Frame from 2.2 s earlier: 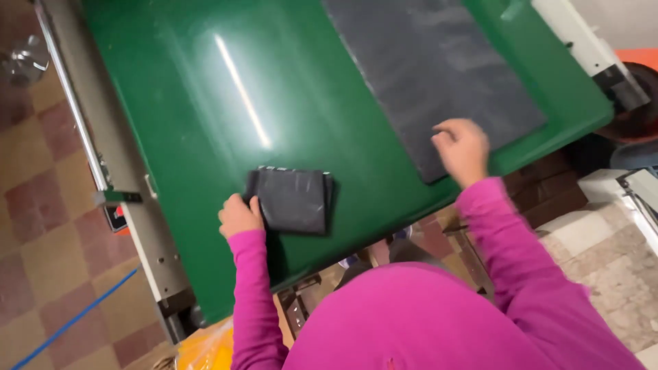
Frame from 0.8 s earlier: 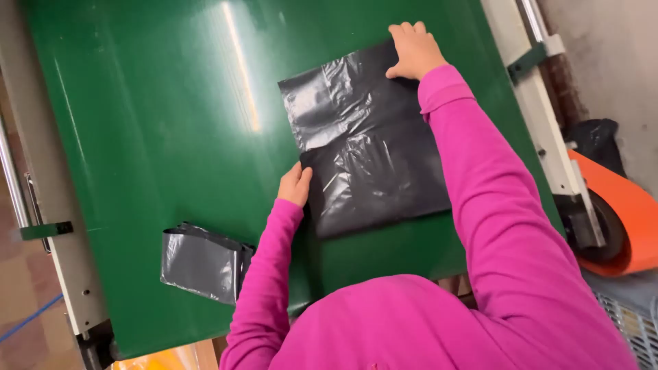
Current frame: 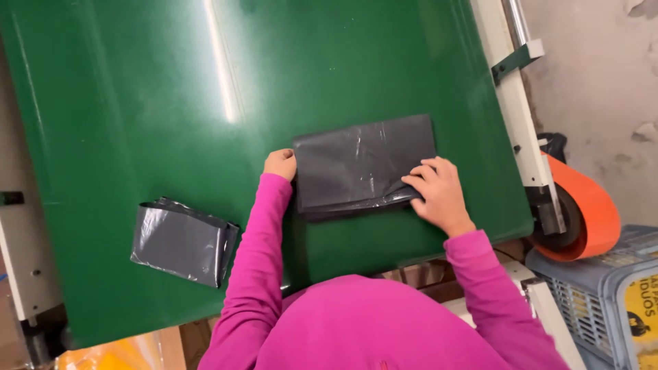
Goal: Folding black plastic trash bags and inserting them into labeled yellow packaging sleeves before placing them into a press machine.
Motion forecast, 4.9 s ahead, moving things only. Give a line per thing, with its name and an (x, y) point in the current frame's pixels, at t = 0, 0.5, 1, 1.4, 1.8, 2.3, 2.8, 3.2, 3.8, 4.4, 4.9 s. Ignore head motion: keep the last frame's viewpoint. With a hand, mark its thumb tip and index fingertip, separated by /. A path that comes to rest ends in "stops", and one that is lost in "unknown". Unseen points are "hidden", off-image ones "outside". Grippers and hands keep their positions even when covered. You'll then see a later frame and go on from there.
black plastic trash bag: (365, 166) (369, 171) (374, 202) (389, 193) (382, 222) (340, 184) (342, 186) (353, 228) (371, 247) (321, 256) (327, 271)
yellow printed packaging sleeve: hidden hidden hidden outside outside outside outside (192, 239) (284, 169) (290, 168) (310, 201)
left hand: (299, 152)/(300, 153) (361, 189)/(345, 150) (362, 236)/(361, 233) (362, 171)/(349, 172) (344, 227)/(332, 225) outside outside (213, 271)/(215, 265) (324, 210)/(318, 205) (309, 233)/(303, 229) (288, 261)/(283, 257)
right hand: (418, 192)/(407, 176) (353, 166)/(370, 134) (371, 255)/(363, 242) (416, 218)/(408, 212) (381, 201)/(386, 175) (341, 196)/(349, 192) (342, 196)/(348, 190) (369, 227)/(368, 217) (390, 249)/(387, 233) (342, 226)/(350, 214) (357, 236)/(361, 243)

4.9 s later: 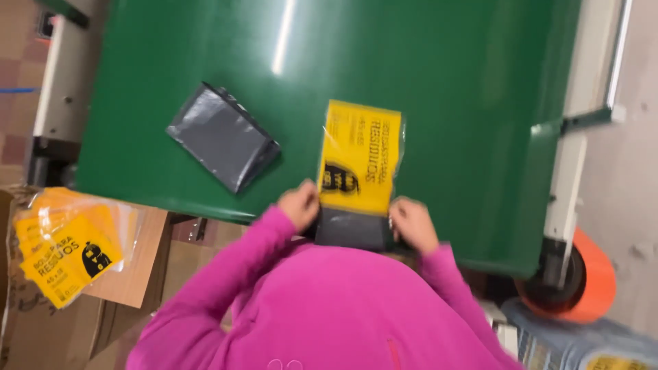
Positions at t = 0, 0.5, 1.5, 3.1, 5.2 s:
black plastic trash bag: (223, 137) (223, 137) (261, 149) (313, 170) (254, 222)
yellow printed packaging sleeve: (360, 159) (386, 138) (375, 139) stops
yellow printed packaging sleeve: (72, 259) (72, 259) (63, 261) (234, 105) (246, 176)
left hand: (318, 201)/(314, 196) (305, 163)/(299, 158) (96, 233)/(89, 236) (262, 157)/(253, 142) (204, 207)/(211, 208)
right hand: (392, 207)/(391, 216) (440, 175)/(437, 186) (268, 151)/(277, 146) (327, 182)/(324, 167) (290, 196)/(293, 201)

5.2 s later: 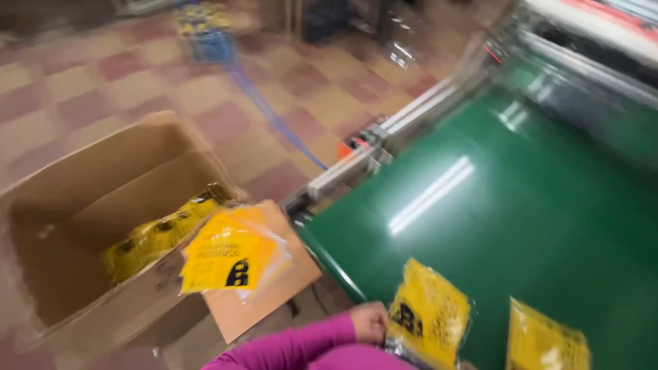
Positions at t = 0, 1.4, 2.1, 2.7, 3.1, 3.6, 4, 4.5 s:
yellow printed packaging sleeve: (547, 341) (547, 341) outside outside outside outside outside outside
yellow printed packaging sleeve: (429, 313) outside outside outside outside outside outside outside
left hand: (384, 311)/(386, 316) outside outside outside outside outside outside outside
right hand: (458, 362)/(458, 368) outside outside outside outside outside outside outside

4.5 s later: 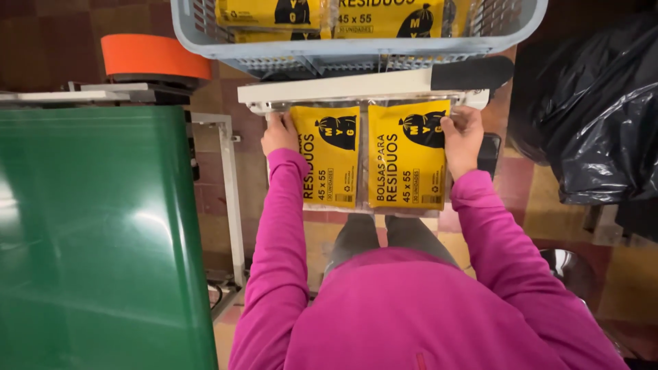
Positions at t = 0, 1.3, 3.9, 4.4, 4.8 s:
yellow printed packaging sleeve: (408, 154) (406, 136) stops
yellow printed packaging sleeve: (325, 156) (316, 146) (307, 138) (322, 128) (324, 129)
white heat sealer arm with black handle: (375, 83) (370, 84) hidden (360, 71) (364, 72)
left hand: (288, 112)/(283, 119) (386, 156)/(365, 116) (346, 132)/(299, 106) (356, 146)/(308, 124) (355, 145)/(308, 123)
right hand: (445, 119)/(454, 110) (376, 94)/(377, 79) unknown

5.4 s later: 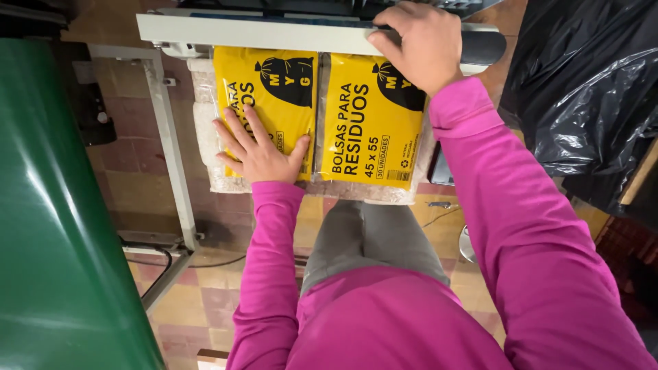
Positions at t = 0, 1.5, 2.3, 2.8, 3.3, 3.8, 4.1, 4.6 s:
yellow printed packaging sleeve: (371, 121) (375, 118) (313, 147) outside hidden hidden hidden hidden
yellow printed packaging sleeve: (265, 113) (273, 119) (291, 169) outside hidden hidden hidden hidden
white heat sealer arm with black handle: (321, 37) (206, 42) stops
black plastic trash bag: hidden hidden (69, 344) (69, 344) (69, 344) (81, 339) (68, 341) (73, 310)
left hand: (308, 135)/(245, 105) (266, 110)/(216, 99) (285, 166)/(263, 148) (185, 355)/outside (183, 361)/outside outside outside outside
right hand: (375, 36)/(383, 28) (404, 127)/(428, 103) (326, 181)/(330, 127) outside (136, 130)/(87, 109) outside outside (35, 345)/(39, 335)

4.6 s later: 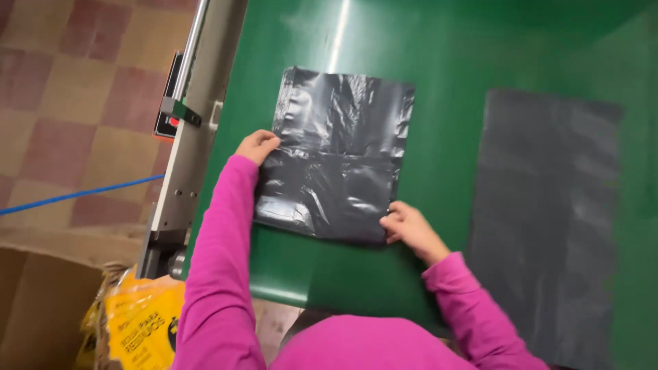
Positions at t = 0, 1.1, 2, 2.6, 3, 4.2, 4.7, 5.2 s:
black plastic trash bag: (335, 156) (329, 203) (326, 200) (337, 227) (335, 234) stops
black plastic trash bag: (547, 226) (547, 226) (547, 226) (547, 226) (530, 224) (495, 202) (491, 215) (499, 249)
left hand: (278, 144)/(277, 141) (269, 156)/(270, 154) (273, 239)/(272, 225) (317, 213)/(304, 195) (456, 356)/(491, 331) (454, 200)/(444, 203) (460, 216)/(451, 211) (447, 210)/(442, 207)
right hand: (385, 216)/(384, 208) (360, 242)/(350, 229) (303, 252)/(312, 220) (407, 321)/(414, 306) (571, 337)/(616, 360) (576, 225)/(579, 213) (554, 174)/(565, 154) (579, 314)/(586, 293)

